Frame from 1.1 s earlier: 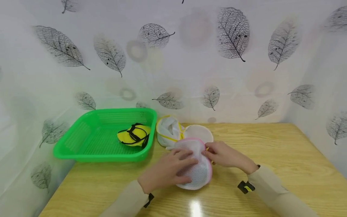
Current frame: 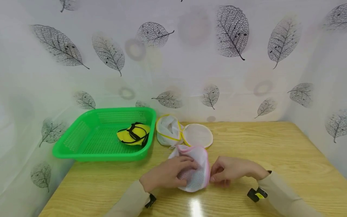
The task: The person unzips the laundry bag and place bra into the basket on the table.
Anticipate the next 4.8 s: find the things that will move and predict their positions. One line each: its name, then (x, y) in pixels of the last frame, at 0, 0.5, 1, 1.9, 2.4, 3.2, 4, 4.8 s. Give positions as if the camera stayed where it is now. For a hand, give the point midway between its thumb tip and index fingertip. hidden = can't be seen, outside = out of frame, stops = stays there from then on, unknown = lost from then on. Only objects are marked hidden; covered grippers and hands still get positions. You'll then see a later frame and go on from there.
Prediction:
white mesh laundry bag with pink zipper: (191, 168) (193, 173) (192, 165) (192, 161) (191, 161) (192, 163) (192, 158) (190, 156)
left hand: (192, 175) (179, 166) (184, 164) (193, 161) (193, 161) (192, 166) (188, 164) (179, 171)
right hand: (211, 181) (207, 157) (203, 164) (210, 169) (211, 170) (211, 171) (203, 171) (185, 172)

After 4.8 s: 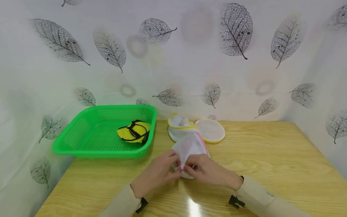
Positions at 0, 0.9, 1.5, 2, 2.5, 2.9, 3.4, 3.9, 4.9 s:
right hand: (185, 171) (190, 173) (193, 174) (195, 174) (196, 174) stops

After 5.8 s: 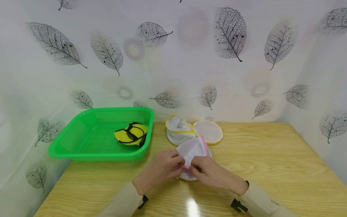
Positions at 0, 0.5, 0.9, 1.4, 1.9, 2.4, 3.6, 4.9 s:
right hand: (193, 172) (194, 173) (195, 174) (196, 174) (198, 173) (199, 173) (200, 172) (202, 169)

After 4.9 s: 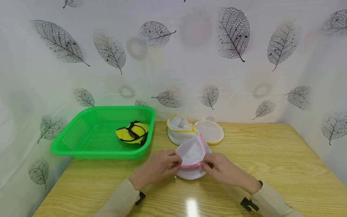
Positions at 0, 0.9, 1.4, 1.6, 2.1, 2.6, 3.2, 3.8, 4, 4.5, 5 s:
left hand: (180, 168) (176, 163) (187, 169) stops
right hand: (203, 168) (203, 170) (199, 175) (197, 174) (196, 171) (196, 171) (199, 170) (200, 169) (201, 168) stops

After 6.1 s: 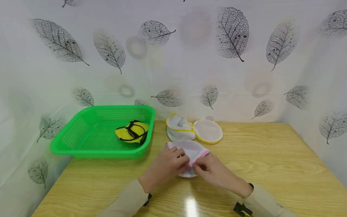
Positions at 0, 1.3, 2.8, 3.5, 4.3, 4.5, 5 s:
right hand: (196, 171) (204, 166) (203, 164) (206, 160) (209, 156) (210, 156) (212, 156)

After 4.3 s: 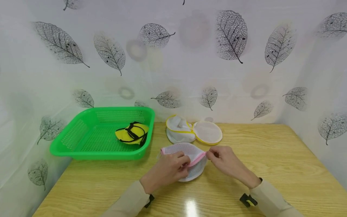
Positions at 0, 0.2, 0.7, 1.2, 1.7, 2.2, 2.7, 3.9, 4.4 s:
white mesh laundry bag with pink zipper: (184, 161) (184, 162) (184, 162) (184, 162) (184, 162) (183, 162) (182, 163) (192, 158) (190, 155)
left hand: (186, 169) (186, 169) (185, 168) (184, 167) (184, 167) (186, 166) (174, 164) (175, 160) (179, 155)
right hand: (209, 157) (210, 157) (212, 157) (212, 159) (211, 161) (210, 158) (199, 159) (194, 171) (194, 166)

